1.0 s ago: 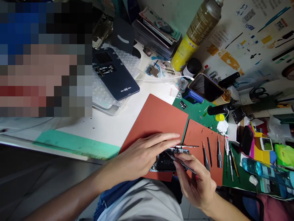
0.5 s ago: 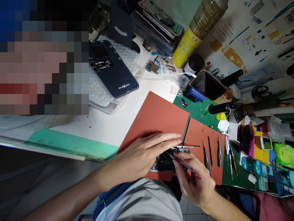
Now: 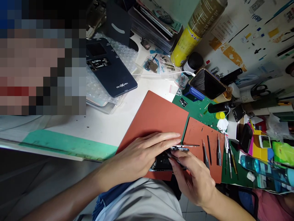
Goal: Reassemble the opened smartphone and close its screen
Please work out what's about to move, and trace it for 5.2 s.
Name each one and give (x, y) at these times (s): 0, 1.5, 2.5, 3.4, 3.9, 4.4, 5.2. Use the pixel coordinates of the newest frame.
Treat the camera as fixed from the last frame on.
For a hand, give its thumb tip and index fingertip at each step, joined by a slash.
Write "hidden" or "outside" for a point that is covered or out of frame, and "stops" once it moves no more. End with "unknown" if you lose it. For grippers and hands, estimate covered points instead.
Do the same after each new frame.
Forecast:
opened smartphone: (164, 160) (163, 159) (162, 160) (170, 158) (173, 159) (175, 158) (176, 159)
silver screwdriver with red cap: (178, 161) (170, 156) (170, 153) (189, 167) (223, 148) (216, 147) (216, 147)
dark gray screwdriver: (205, 155) (205, 155) (205, 155) (205, 155) (205, 155) (206, 154) (221, 137)
left hand: (149, 151)/(181, 142) (146, 153)/(181, 142) (148, 151)/(181, 140) (151, 148)/(179, 139) (155, 149)/(171, 137) (154, 147)/(174, 137) (155, 150)/(176, 138)
right hand: (176, 162)/(174, 160) (174, 162)/(168, 159) (175, 159)/(167, 154) (192, 170)/(197, 169) (225, 154)/(223, 152) (209, 161)/(208, 159) (225, 136)/(230, 137)

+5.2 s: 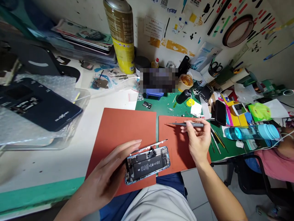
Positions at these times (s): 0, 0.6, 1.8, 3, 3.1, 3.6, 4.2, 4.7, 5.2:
opened smartphone: (147, 164) (146, 166) (140, 169) stops
dark gray screwdriver: (187, 125) (185, 150) (169, 160) (170, 161) (170, 161) (171, 162) (171, 167) (169, 173) (167, 179)
left hand: (125, 164)/(139, 145) (131, 166)/(136, 169) (132, 167)/(132, 172) (133, 168)/(134, 172) (133, 168)/(134, 173) (133, 168)/(135, 171) (133, 167)/(134, 173) stops
right hand: (188, 123)/(195, 121) (190, 147)/(194, 139) (169, 159)/(177, 150) (169, 162)/(178, 152) (169, 162)/(178, 151) (170, 163)/(178, 153) (169, 169)/(179, 161) (167, 174)/(176, 167) (163, 178)/(173, 175)

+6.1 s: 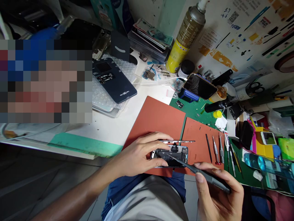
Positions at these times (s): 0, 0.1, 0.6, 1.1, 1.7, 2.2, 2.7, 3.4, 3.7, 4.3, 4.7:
opened smartphone: (170, 156) (170, 157) (165, 155) (159, 156) (159, 157) (159, 157) (158, 157) (159, 156) (158, 156) (162, 155) (162, 155)
dark gray screwdriver: (202, 174) (204, 174) (183, 165) (180, 166) (178, 165) (172, 163) (168, 163) (169, 164) (169, 164) (184, 163) (183, 163)
left hand: (165, 160)/(171, 153) (162, 154)/(174, 148) (159, 145)/(171, 142) stops
right hand: (199, 175)/(216, 173) (200, 175)/(220, 174) (181, 169)/(188, 163) (177, 166)/(179, 162) (174, 165)/(176, 161) (169, 163)/(165, 157) (168, 164)/(162, 159) (167, 162)/(161, 162) (169, 162)/(164, 162) (183, 162)/(182, 158) (182, 160)/(182, 157)

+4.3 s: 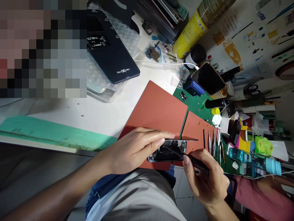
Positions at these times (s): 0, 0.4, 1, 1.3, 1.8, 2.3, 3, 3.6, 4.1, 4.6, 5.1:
opened smartphone: (168, 150) (168, 151) (167, 151) (167, 151) (167, 151) (167, 151) (167, 151) (166, 152) (166, 152) (172, 151) (182, 151)
dark gray screwdriver: (191, 160) (191, 160) (186, 161) (186, 161) (186, 161) (190, 156) (189, 155) (184, 152) (185, 153) (253, 183) (203, 145)
right hand: (188, 158)/(190, 156) (188, 157)/(191, 154) (183, 161)/(181, 156) (181, 159)/(181, 157) (183, 159)/(179, 159) (188, 154)/(189, 153) (187, 154)/(188, 151) (180, 155)/(181, 148) (182, 153)/(178, 150) (236, 177)/(255, 172) (199, 151)/(200, 150)

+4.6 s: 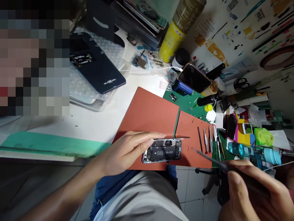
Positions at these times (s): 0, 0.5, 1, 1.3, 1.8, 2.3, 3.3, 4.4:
opened smartphone: (162, 150) (172, 149) (170, 149) (170, 150) (170, 150) (169, 150) (169, 150) (164, 150)
dark gray screwdriver: (234, 171) (194, 142) stops
right hand: (222, 168)/(234, 161) (194, 148)/(195, 147) (187, 137)/(183, 137) (189, 139)/(185, 140) (199, 141)/(197, 136) (197, 123)/(193, 123) (200, 125)/(197, 127) (172, 148)/(167, 149)

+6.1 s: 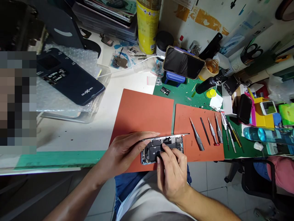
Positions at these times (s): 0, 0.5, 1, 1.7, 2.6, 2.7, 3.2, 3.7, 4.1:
right hand: (162, 161)/(159, 153) (166, 147)/(161, 144) (166, 146)/(162, 145) (167, 147)/(163, 143) (167, 147)/(161, 141) (168, 147)/(162, 141) (169, 149)/(163, 141) (167, 145)/(163, 143) (167, 145)/(161, 142)

